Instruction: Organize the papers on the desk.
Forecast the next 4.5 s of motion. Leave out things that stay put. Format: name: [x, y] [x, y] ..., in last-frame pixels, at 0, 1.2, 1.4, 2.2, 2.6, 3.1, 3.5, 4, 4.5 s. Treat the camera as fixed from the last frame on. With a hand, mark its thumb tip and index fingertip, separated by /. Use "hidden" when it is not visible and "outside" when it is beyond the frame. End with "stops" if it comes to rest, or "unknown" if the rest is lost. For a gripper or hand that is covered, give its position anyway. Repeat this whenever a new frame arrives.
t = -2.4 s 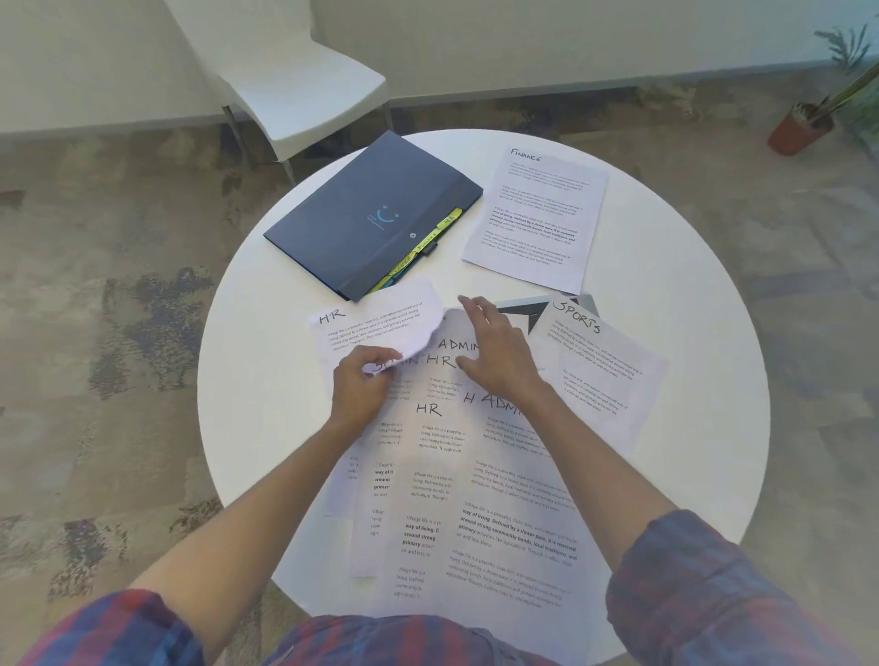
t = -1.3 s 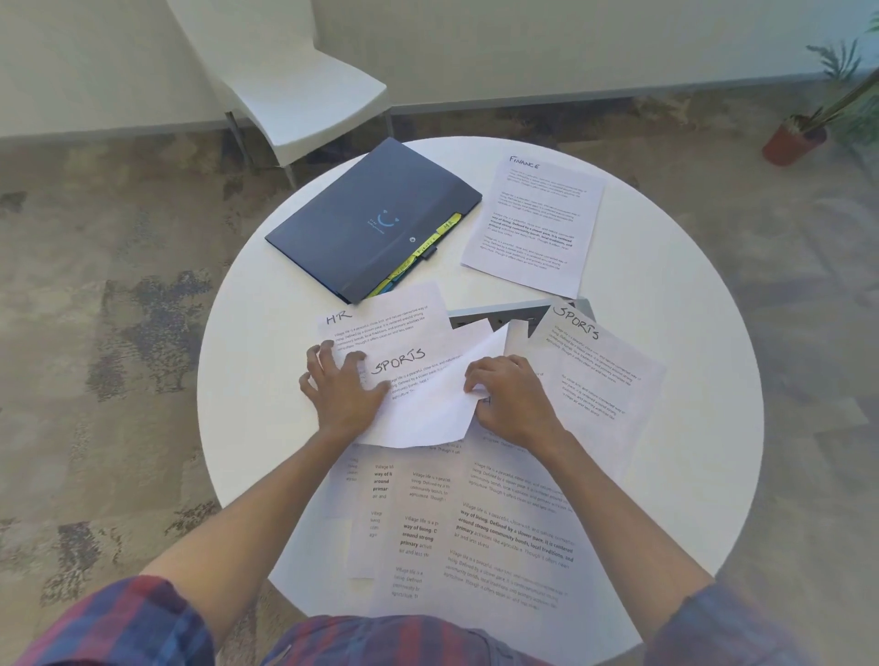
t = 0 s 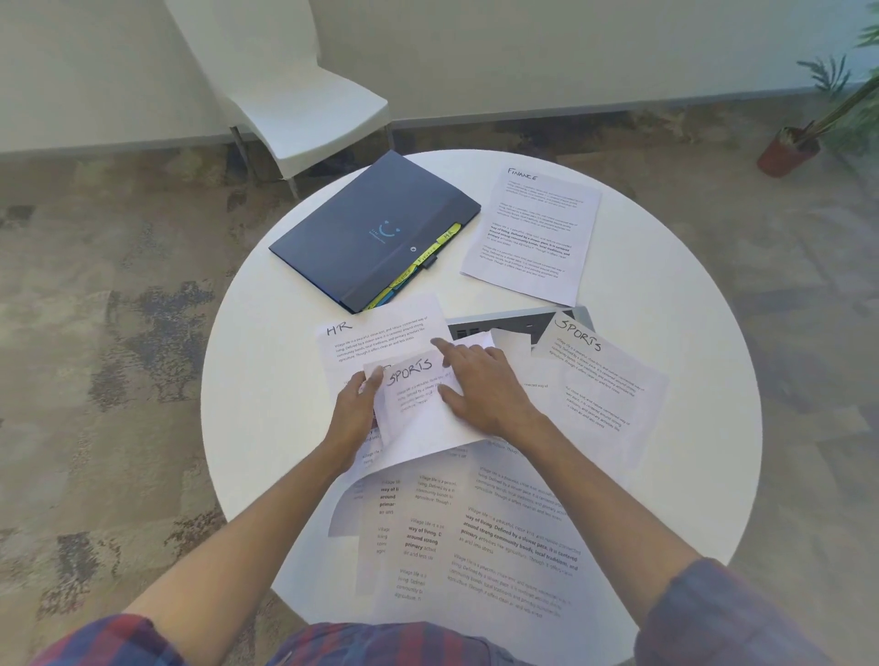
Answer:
sheet headed ADMIN: [522, 542] [522, 542] [522, 542] [522, 542] [522, 542] [522, 542] [522, 542] [522, 542] [541, 548]
sheet headed ADMIN: hidden [436, 348] [441, 344] [436, 340] [451, 338] [435, 340] stops
sheet headed ADMIN: [385, 501] [395, 473] [397, 473] [394, 481] [394, 492] [405, 491] stops
sheet headed HR: [378, 334] [378, 334] [378, 334] [378, 334] [378, 334] [350, 351] [360, 342] [353, 336] [353, 336]
sheet headed SPORTS: [415, 389] [389, 352] [390, 352] [389, 352] [416, 355] [394, 356] [386, 354] stops
left hand: [377, 367]/[388, 372] [376, 374]/[394, 387] [377, 374]/[393, 388] [383, 371]/[396, 377] [404, 403]/[398, 354] [410, 396]/[383, 379] [377, 382]/[372, 376] [378, 410]/[358, 370] [444, 501]/[417, 438]
right hand: [441, 382]/[435, 339] [452, 354]/[442, 332] [453, 329]/[447, 330] [474, 400]/[480, 367] [474, 415]/[489, 374] [474, 415]/[489, 375] [475, 414]/[489, 374] [515, 418]/[536, 385] [571, 504]/[636, 484]

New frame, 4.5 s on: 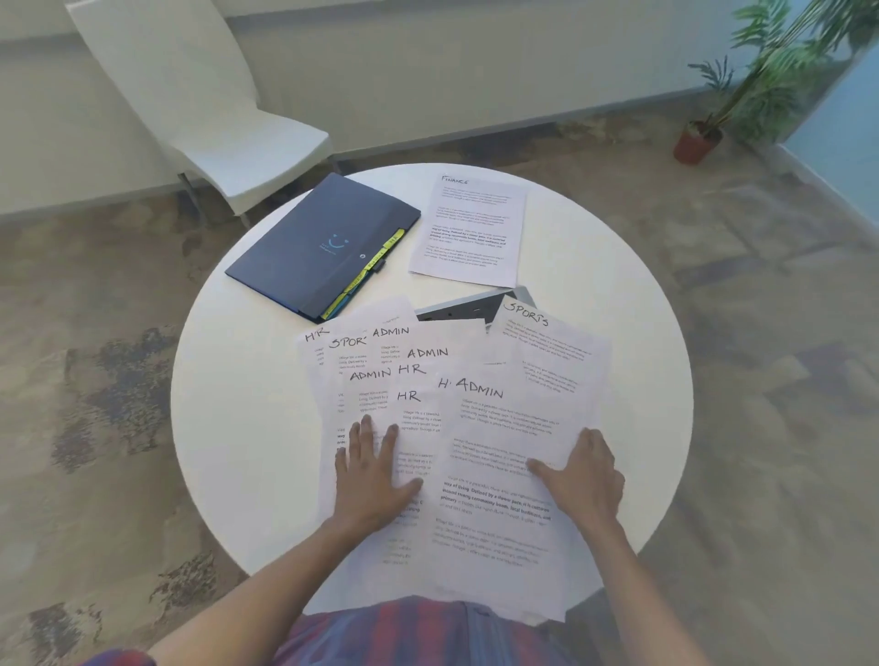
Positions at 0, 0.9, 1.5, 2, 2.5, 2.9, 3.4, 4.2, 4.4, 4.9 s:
stack of FINANCE sheets: [470, 229] [470, 229] [470, 229] [470, 229] [471, 224] [471, 226] [456, 243] [478, 319] [480, 322] [470, 337]
sheet headed ADMIN: [503, 492] [503, 472] [494, 480] [492, 496] stops
sheet headed HR: [409, 492] [397, 466] [387, 473] [384, 483] stops
left hand: [417, 477]/[386, 424] [364, 454]/[371, 439] [381, 423]/[347, 377] [410, 315]/[393, 279] [434, 286]/[424, 266] [432, 284]/[423, 268] [413, 246]/[422, 239] [385, 281]/[404, 285] [380, 284]/[398, 286] [407, 345]/[416, 328]
right hand: [533, 459]/[588, 433] [568, 459]/[587, 438] [528, 402]/[569, 376] [503, 307]/[523, 293] [505, 266]/[513, 274] [510, 253]/[510, 248] [520, 279]/[519, 270] [548, 314]/[534, 311] [552, 321]/[534, 315] [508, 349]/[515, 327]

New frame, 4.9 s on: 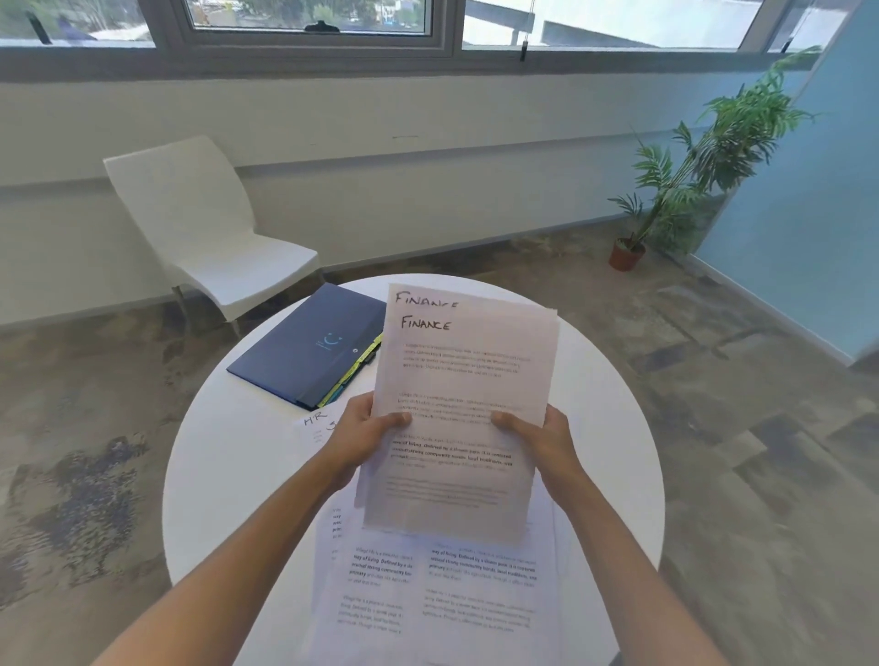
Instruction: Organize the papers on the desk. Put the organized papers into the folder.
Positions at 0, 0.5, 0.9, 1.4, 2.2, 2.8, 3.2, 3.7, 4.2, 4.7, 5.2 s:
stack of FINANCE sheets: [460, 409] [455, 450] [462, 458] [479, 464] [500, 467] [457, 477] [449, 464] [442, 439] [437, 411] [441, 414] [442, 399]
left hand: [408, 417]/[415, 403] [419, 424]/[426, 412] [432, 421]/[436, 403] [447, 441]/[448, 418] [474, 448]/[477, 428] [430, 451]/[429, 446] [413, 439]/[412, 434] [406, 458]/[406, 449] [378, 398]/[378, 401] [345, 372]/[331, 354] [342, 360]/[331, 353]
right hand: [494, 416]/[498, 398] [488, 432]/[497, 422] [499, 424]/[506, 413] [513, 437]/[520, 425] [535, 435]/[545, 434] [504, 468]/[501, 467] [493, 456]/[490, 450] [484, 452]/[481, 450] [469, 427]/[468, 424] [473, 428]/[471, 427] [472, 418]/[472, 411]

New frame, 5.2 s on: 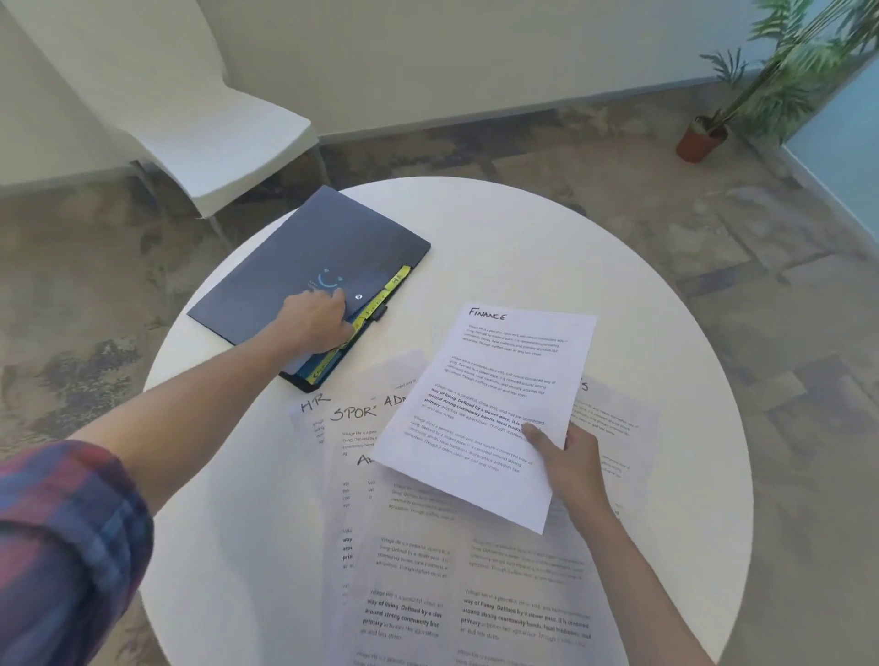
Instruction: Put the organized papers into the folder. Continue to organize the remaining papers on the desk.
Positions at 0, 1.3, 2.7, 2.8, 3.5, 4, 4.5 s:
dark blue expanding folder: [312, 286] [319, 283] [361, 286] [356, 286] [340, 281] [342, 290] [342, 290]
stack of FINANCE sheets: [489, 408] [441, 334] [394, 288] [392, 288] hidden hidden hidden
sheet headed ADMIN: [525, 604] [525, 604] [525, 604] [525, 604] [525, 604] [525, 604] [526, 567]
sheet headed HR: [407, 593] [407, 593] [407, 593] [407, 593] [407, 593] [407, 593] [403, 576]
left hand: [347, 320]/[332, 306] [322, 293]/[324, 289] [349, 296]/[357, 294] [349, 295]/[356, 292] [373, 327]/[387, 306] [396, 487]/[382, 463] [423, 600]/[365, 523]
right hand: [525, 426]/[527, 417] [479, 348]/[480, 337] [395, 307]/[394, 302] [392, 308]/[390, 302] [431, 358]/[427, 353] [496, 519]/[502, 491] [525, 565]/[549, 517]

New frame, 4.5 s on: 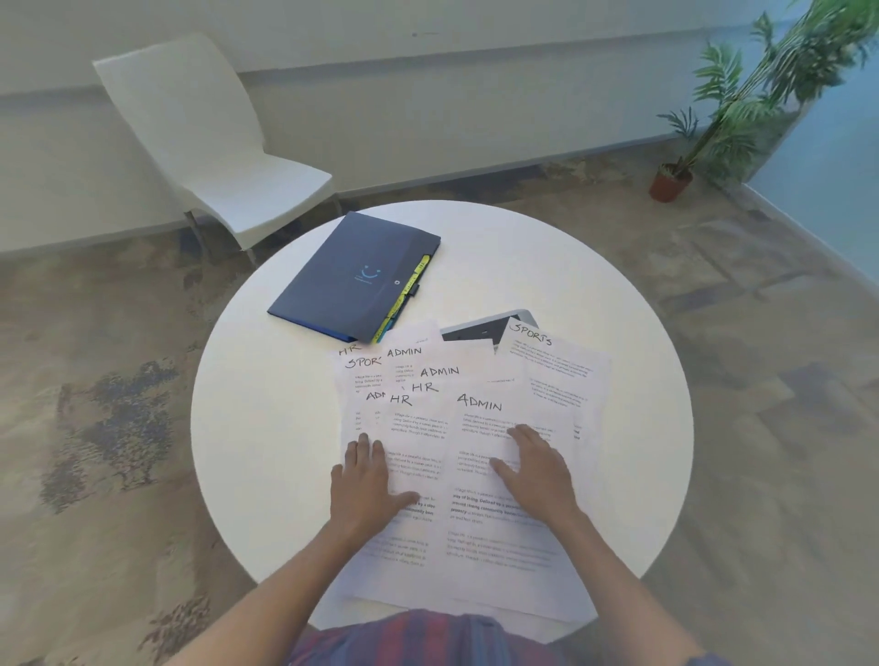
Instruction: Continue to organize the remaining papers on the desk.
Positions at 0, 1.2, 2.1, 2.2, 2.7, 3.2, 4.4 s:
sheet headed ADMIN: [511, 497] [521, 491] [543, 441] [547, 433] [546, 425] [545, 422] [504, 251]
sheet headed ADMIN: [445, 371] [445, 371] [445, 371] [445, 371] [445, 371] [450, 363] [430, 99]
left hand: [420, 492]/[374, 438] [410, 494]/[387, 448] [432, 452]/[414, 420] [422, 424]/[403, 399] [430, 377]/[415, 367] [429, 356]/[431, 356] [464, 110]/[458, 88]
right hand: [499, 459]/[519, 429] [553, 506]/[579, 483] [596, 450]/[587, 443] [601, 442]/[594, 432] [593, 426]/[586, 421] [591, 420]/[585, 413] [572, 256]/[554, 250]

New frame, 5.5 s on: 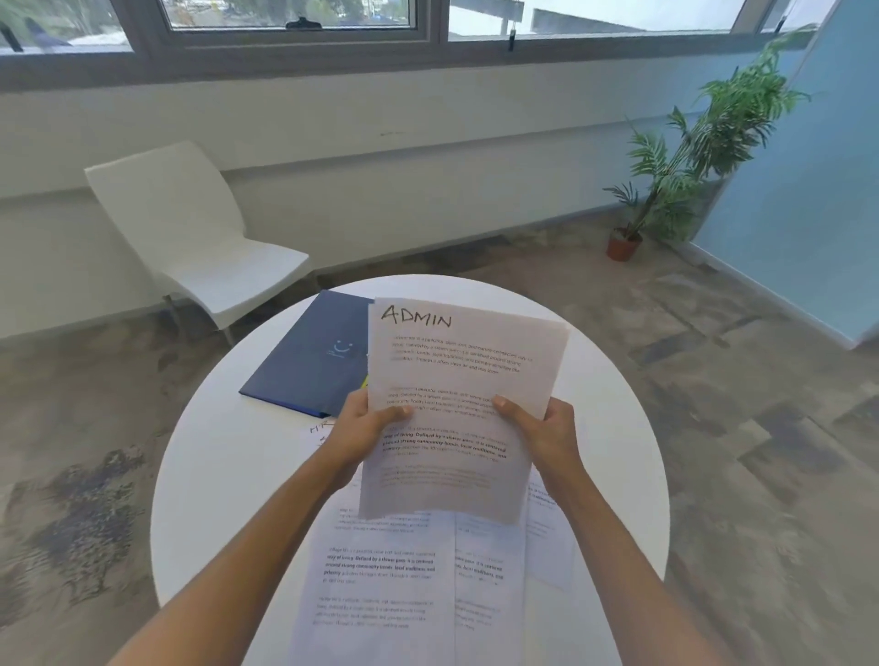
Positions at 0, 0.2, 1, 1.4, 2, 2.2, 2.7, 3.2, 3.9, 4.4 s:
sheet headed ADMIN: [457, 409] [457, 444] [464, 473] [463, 485] [471, 475] [476, 477] [481, 484] [481, 480] [483, 469] [494, 448]
sheet headed ADMIN: [377, 428] [377, 428] [377, 428] [377, 428] [377, 428] [377, 428] [377, 428] [377, 428] [378, 428] [389, 371]
sheet headed ADMIN: [354, 454] [354, 454] [354, 454] [354, 454] [354, 454] [354, 454] [354, 454] [354, 454] [364, 416] [371, 389]
sheet headed HR: [385, 563] [385, 563] [385, 563] [385, 563] [385, 563] [385, 563] [385, 563] [385, 563] [385, 563] [358, 492]
sheet headed HR: [394, 445] [394, 445] [394, 445] [394, 445] [394, 445] [394, 445] [394, 445] [394, 445] [394, 445] [399, 389]
left hand: [410, 409]/[416, 390] [416, 412]/[421, 398] [428, 467]/[435, 457] [430, 486]/[436, 478] [425, 479]/[431, 476] [427, 488]/[436, 487] [432, 495]/[442, 494] [371, 442]/[357, 433] [354, 424]/[354, 426] [370, 355]/[375, 353]
right hand: [497, 400]/[497, 391] [488, 418]/[495, 410] [500, 471]/[506, 461] [495, 487]/[499, 477] [517, 486]/[514, 480] [519, 492]/[516, 487] [523, 493]/[519, 490] [522, 488]/[522, 475] [521, 474]/[523, 462] [530, 460]/[529, 448]

